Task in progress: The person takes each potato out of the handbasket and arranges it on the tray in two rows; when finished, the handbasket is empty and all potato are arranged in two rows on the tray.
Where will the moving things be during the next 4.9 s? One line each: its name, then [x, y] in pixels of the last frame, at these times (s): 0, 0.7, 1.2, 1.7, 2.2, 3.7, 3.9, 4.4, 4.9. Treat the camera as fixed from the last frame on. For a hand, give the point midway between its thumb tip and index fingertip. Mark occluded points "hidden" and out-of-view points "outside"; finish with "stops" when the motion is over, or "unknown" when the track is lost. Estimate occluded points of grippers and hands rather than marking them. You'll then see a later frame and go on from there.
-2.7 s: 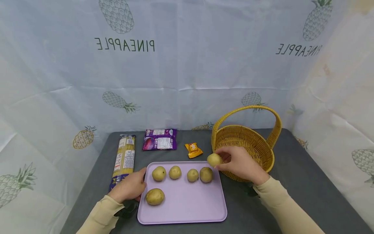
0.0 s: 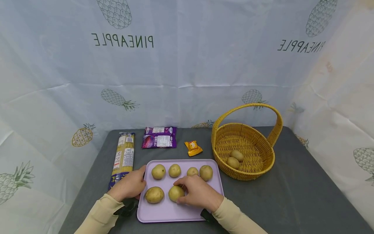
small yellow potato: [237, 155] [237, 155] [237, 155] [237, 155] hidden [240, 154] [240, 152] [217, 160] [201, 183]
right hand: [175, 197] [174, 197] [175, 196] [176, 196] [220, 166] [240, 154] [240, 152] [217, 163] [200, 187]

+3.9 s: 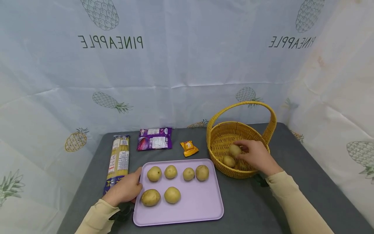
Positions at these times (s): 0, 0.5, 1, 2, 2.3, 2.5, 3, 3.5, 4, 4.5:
small yellow potato: [236, 151] [212, 160] [196, 184] [192, 196] [192, 196] [193, 196] stops
right hand: [235, 151] [212, 163] [196, 188] [192, 201] [193, 201] [192, 200] [192, 200] [192, 200] [192, 198] [198, 185]

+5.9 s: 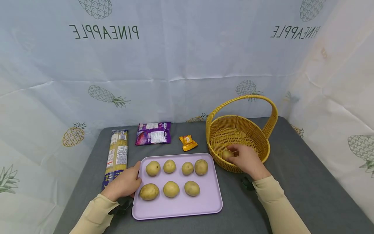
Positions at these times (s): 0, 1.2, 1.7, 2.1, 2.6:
small yellow potato: [228, 155] [228, 154] [228, 150] [215, 171] [210, 185]
right hand: [228, 155] [228, 154] [228, 151] [214, 173] [208, 188]

